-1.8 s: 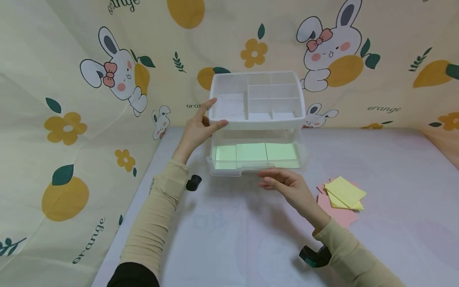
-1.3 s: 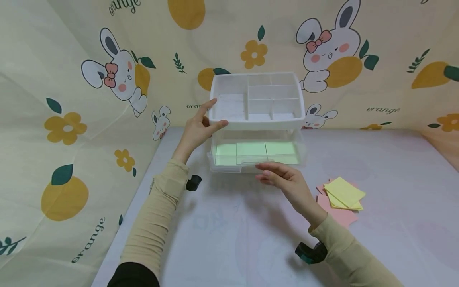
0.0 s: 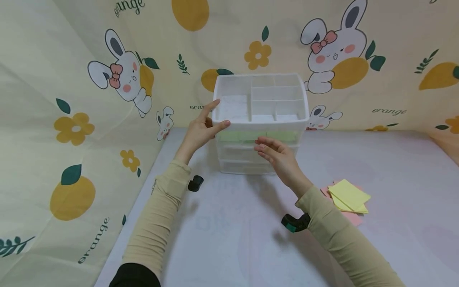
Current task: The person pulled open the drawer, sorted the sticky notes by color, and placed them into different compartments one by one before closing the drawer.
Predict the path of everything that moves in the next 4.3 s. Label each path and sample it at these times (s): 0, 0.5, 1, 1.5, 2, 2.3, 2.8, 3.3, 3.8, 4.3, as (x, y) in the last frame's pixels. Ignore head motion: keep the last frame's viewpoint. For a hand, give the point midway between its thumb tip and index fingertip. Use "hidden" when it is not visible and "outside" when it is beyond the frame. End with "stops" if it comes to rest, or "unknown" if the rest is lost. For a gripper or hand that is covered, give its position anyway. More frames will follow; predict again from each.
clear plastic drawer: (257, 152) (257, 152) (257, 152) (258, 152) (258, 155) (258, 158) (257, 164) (258, 171) (259, 175) (259, 177)
right hand: (263, 143) (263, 150) (263, 158) (263, 155) (263, 160) (264, 163) (265, 171) (265, 181) (266, 188) (266, 192)

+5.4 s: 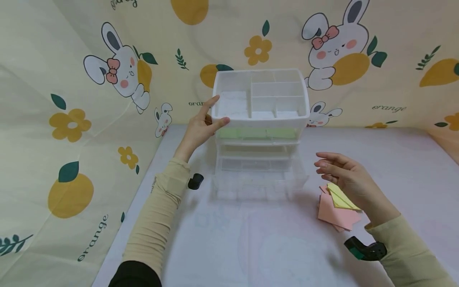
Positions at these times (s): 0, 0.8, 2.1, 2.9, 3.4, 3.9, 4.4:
yellow sticky note pad: (342, 195) (342, 195) (348, 192) (353, 187) (356, 176) (351, 164) (324, 155)
right hand: (324, 160) (362, 176) (367, 195) (372, 190) (378, 180) (373, 166) (346, 153)

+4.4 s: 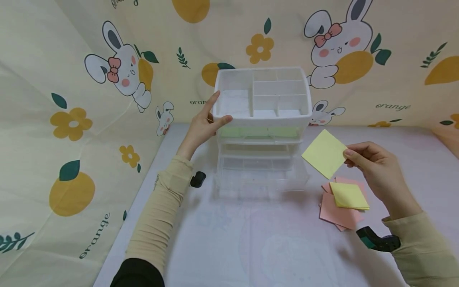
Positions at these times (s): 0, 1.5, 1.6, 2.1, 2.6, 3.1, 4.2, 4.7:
yellow sticky note pad: (326, 154) (246, 159) (243, 162) (234, 169) stops
right hand: (348, 152) (263, 147) (259, 149) (248, 157) (247, 157) (251, 150) (325, 152) (351, 168)

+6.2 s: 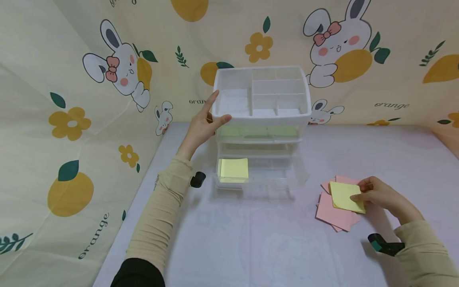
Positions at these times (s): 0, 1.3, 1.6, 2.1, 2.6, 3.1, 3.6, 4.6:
yellow sticky note pad: (347, 197) (347, 176) (342, 162) (312, 147) (280, 150) (266, 162) (263, 167) (262, 167)
right hand: (359, 192) (365, 168) (361, 155) (332, 140) (299, 143) (281, 151) (277, 158) (275, 155)

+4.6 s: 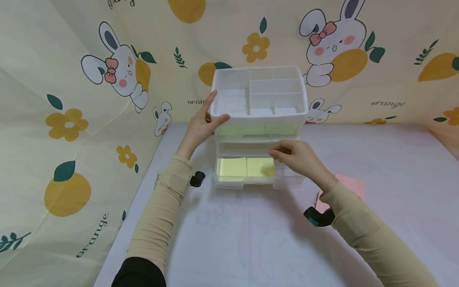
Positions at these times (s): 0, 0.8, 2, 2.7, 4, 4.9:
clear plastic drawer: (258, 171) (258, 171) (256, 166) (256, 157) (256, 147) (256, 147)
right hand: (273, 154) (269, 184) (260, 181) (260, 167) (260, 157) (263, 161)

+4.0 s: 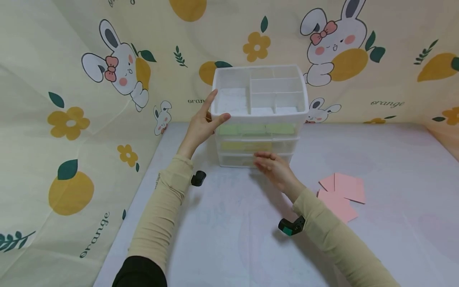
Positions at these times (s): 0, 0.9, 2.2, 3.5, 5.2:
clear plastic drawer: (255, 160) (255, 160) (255, 172) stops
right hand: (261, 156) (264, 160) (266, 183) (320, 154) unknown

